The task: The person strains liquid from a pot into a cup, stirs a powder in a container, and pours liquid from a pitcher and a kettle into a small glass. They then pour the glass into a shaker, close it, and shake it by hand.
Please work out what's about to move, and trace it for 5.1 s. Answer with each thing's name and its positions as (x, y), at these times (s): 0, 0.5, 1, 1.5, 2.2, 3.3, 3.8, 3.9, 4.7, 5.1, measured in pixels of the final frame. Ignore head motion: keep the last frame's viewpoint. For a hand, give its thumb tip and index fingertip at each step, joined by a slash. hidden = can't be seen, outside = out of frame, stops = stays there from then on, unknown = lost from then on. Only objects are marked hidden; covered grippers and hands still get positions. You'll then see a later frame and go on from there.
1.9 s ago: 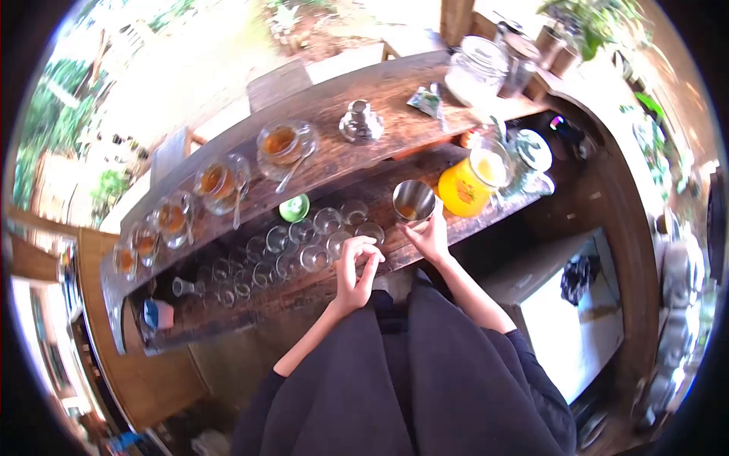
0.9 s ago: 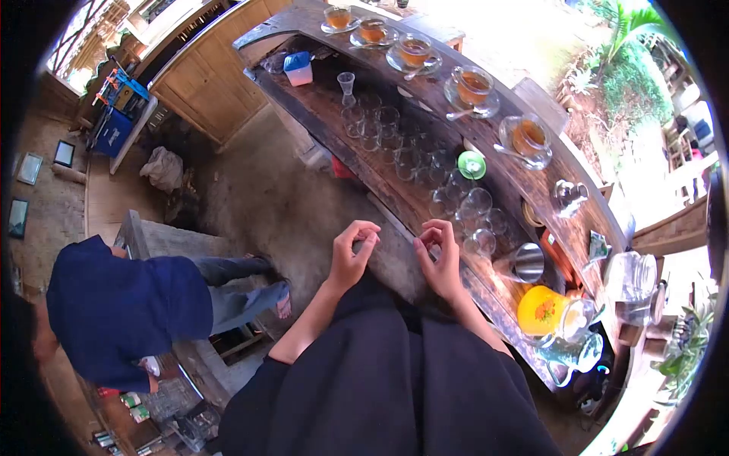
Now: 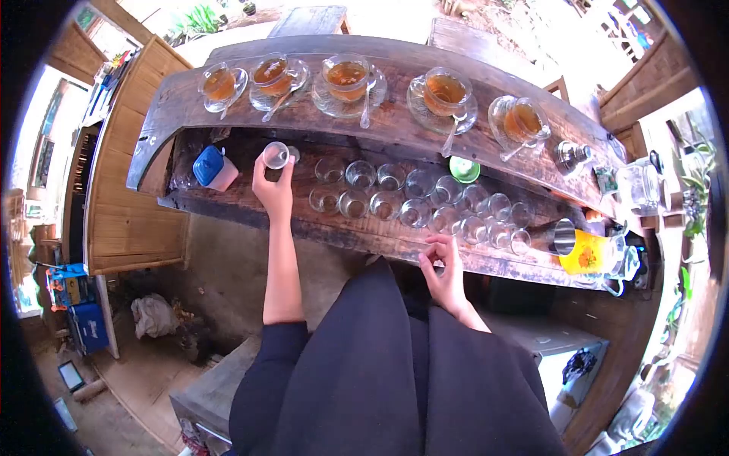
small clear measuring glass: (277, 156) (498, 261) (586, 298) (581, 301) (588, 306) (589, 310) (601, 315) (598, 317) (588, 308) (588, 307)
green and white mottled kettle: (621, 262) (621, 262) (621, 262) (621, 262) (621, 262) (618, 303) (614, 329) (612, 327) (613, 319) (611, 321)
left hand: (292, 158)/(277, 153) (497, 273)/(498, 255) (580, 307)/(587, 293) (578, 309)/(580, 296) (583, 312)/(589, 299) (586, 318)/(590, 304) (596, 322)/(604, 311) (593, 322)/(601, 312) (584, 313)/(590, 301) (586, 313)/(590, 302)
right hand: (422, 256)/(429, 241) (517, 265)/(530, 252) (594, 293)/(614, 291) (581, 274)/(606, 266) (612, 297)/(629, 304) (630, 315)/(627, 323) (629, 330)/(627, 340) (628, 328)/(627, 339) (631, 319)/(632, 332) (629, 320)/(630, 331)

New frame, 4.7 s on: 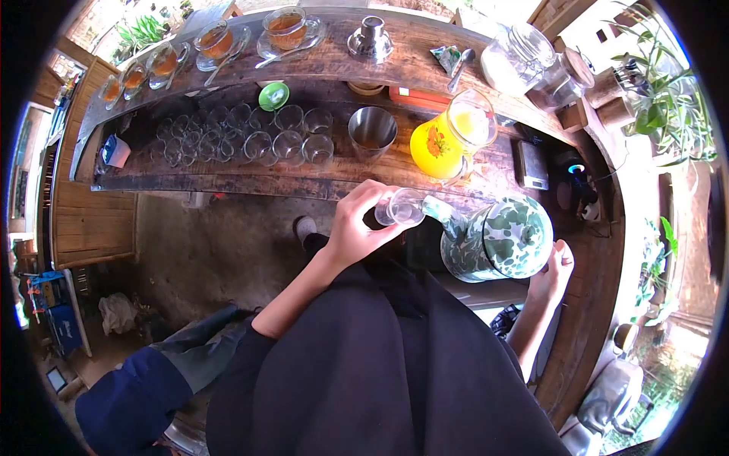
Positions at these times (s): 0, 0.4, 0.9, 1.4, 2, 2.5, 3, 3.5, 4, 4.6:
small clear measuring glass: (402, 207) (398, 206) (395, 205) (388, 187) (351, 129) (351, 124) (387, 173) (377, 182) (314, 187) (266, 176)
green and white mottled kettle: (498, 239) (491, 241) (483, 239) (479, 238) (482, 236) (482, 232) (491, 226) (488, 226) (426, 253) (337, 261)
left hand: (403, 221)/(399, 195) (406, 219)/(400, 196) (403, 219)/(396, 196) (394, 202)/(386, 177) (345, 143)/(342, 116) (341, 132)/(357, 111) (390, 189)/(387, 166) (382, 197)/(383, 165) (320, 206)/(322, 170) (271, 198)/(279, 165)
right hand: (547, 242)/(553, 264) (541, 243)/(547, 263) (533, 241)/(541, 262) (528, 241)/(536, 264) (529, 241)/(537, 263) (528, 238)/(536, 261) (536, 232)/(543, 254) (540, 234)/(547, 259) (512, 273)/(513, 305) (436, 306)/(431, 338)

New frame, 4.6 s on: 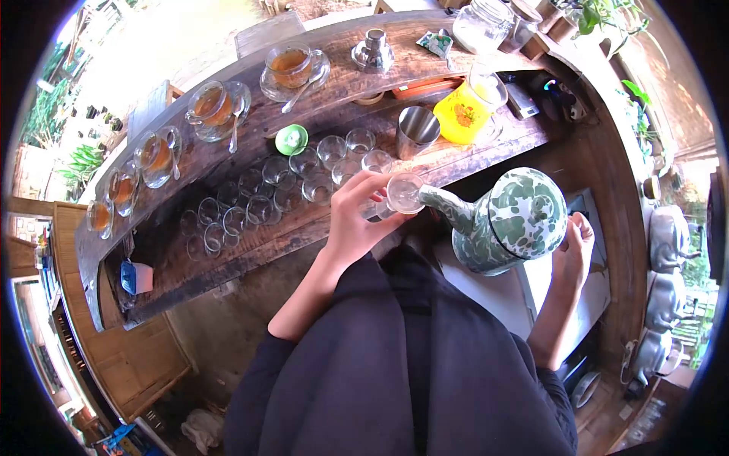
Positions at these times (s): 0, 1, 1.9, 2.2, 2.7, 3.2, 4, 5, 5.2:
steel shaker cup: (417, 130) (417, 130) (417, 130) (417, 130) (417, 130) (417, 130) (420, 138) (386, 375) (402, 428)
steel shaker lid: (372, 51) (372, 51) (372, 51) (372, 51) (372, 51) (372, 51) (372, 51) (398, 403) (397, 453)
small clear measuring glass: (401, 195) (387, 126) (444, 110) (503, 134) (508, 128) (501, 124) hidden hidden hidden
green and white mottled kettle: (509, 221) (512, 196) (546, 156) (544, 135) (524, 115) (523, 117) (526, 113) (526, 113) hidden
left hand: (403, 215)/(404, 180) (392, 139)/(381, 118) (436, 121)/(440, 97) (504, 151)/(501, 128) (513, 139)/(506, 124) (508, 160)/(491, 135) (433, 146)/(407, 141) (398, 348)/(363, 368) (405, 405)/(377, 423)
right hand: (564, 218)/(571, 240) (563, 199)/(562, 204) (581, 156)/(587, 173) (576, 139)/(580, 154) (553, 119)/(560, 132) (551, 122)/(552, 130) (426, 51)/(429, 27) (423, 421)/(407, 443) outside

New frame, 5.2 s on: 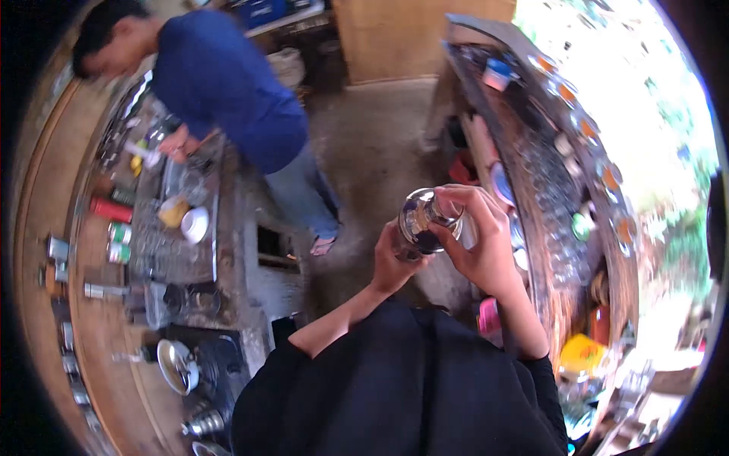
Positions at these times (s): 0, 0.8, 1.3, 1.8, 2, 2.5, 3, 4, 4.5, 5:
steel shaker cup: (408, 242) (260, 283) (259, 275) (285, 265) (312, 257) (411, 239) (466, 238) (462, 234) (369, 243) (282, 249)
steel shaker lid: (433, 217) (248, 260) (256, 248) (324, 230) (347, 223) (433, 214) (471, 211) (461, 213) (394, 214) (337, 220)
left hand: (431, 256)/(412, 219) (296, 279)/(266, 264) (297, 273)/(266, 259) (331, 266)/(300, 242) (352, 261)/(321, 233) (435, 255)/(403, 210) (469, 252)/(443, 208) (472, 247)/(435, 207) (406, 245)/(364, 215) (341, 259)/(309, 216)
right hand: (440, 227)/(443, 195) (241, 267)/(219, 248) (250, 261)/(228, 223) (304, 268)/(293, 209) (332, 260)/(322, 201) (424, 251)/(421, 188) (473, 244)/(473, 186) (471, 247)/(465, 185) (388, 254)/(373, 188) (301, 261)/(287, 196)

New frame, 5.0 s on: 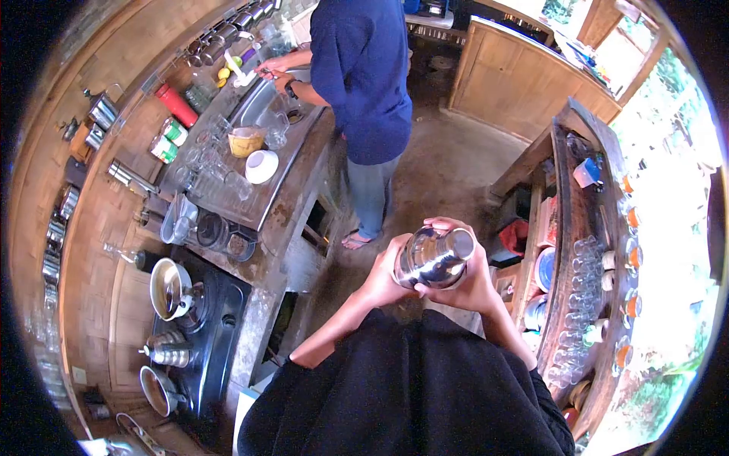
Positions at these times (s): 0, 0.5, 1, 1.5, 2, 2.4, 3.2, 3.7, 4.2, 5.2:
steel shaker cup: (409, 268) (400, 264) (408, 267) (407, 276) (379, 277) (371, 293) (427, 320) (465, 326) (481, 320) (311, 358)
steel shaker lid: (442, 253) (436, 257) (447, 261) (451, 269) (415, 260) (403, 273) (460, 291) (492, 296) (502, 292) (337, 328)
left hand: (423, 286)/(415, 235) (416, 293)/(415, 238) (420, 295)/(425, 241) (418, 305)/(427, 248) (396, 310)/(400, 245) (395, 319)/(384, 258) (441, 332)/(422, 274) (473, 334)/(453, 291) (485, 327)/(466, 274) (345, 361)/(309, 313)
right hand: (421, 287)/(439, 224) (401, 282)/(434, 227) (412, 285)/(444, 233) (408, 293)/(449, 242) (376, 297)/(401, 237) (371, 315)/(385, 253) (452, 318)/(436, 291) (496, 316)/(481, 305) (507, 308)/(494, 297) (310, 359)/(296, 347)

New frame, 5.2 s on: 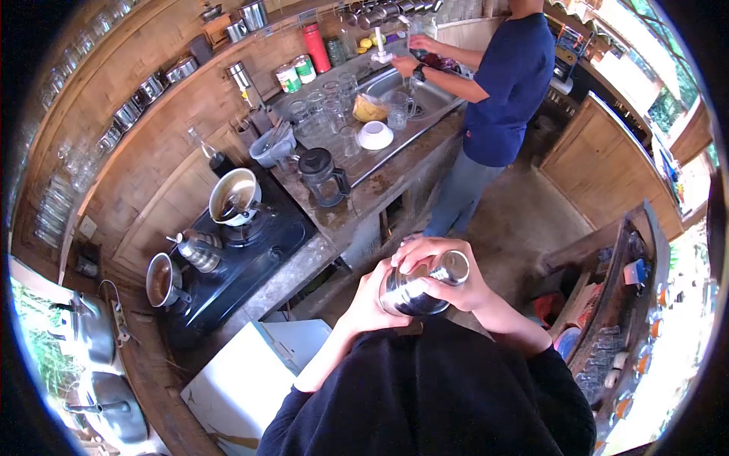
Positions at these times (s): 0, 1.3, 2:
steel shaker cup: (398, 296) (336, 287) (346, 275)
steel shaker lid: (436, 277) (362, 264) (371, 249)
left hand: (412, 319)/(403, 262) (359, 308)/(344, 260) (364, 302)/(362, 241)
right hand: (421, 285)/(407, 272) (338, 265)/(331, 256) (347, 255)/(339, 246)

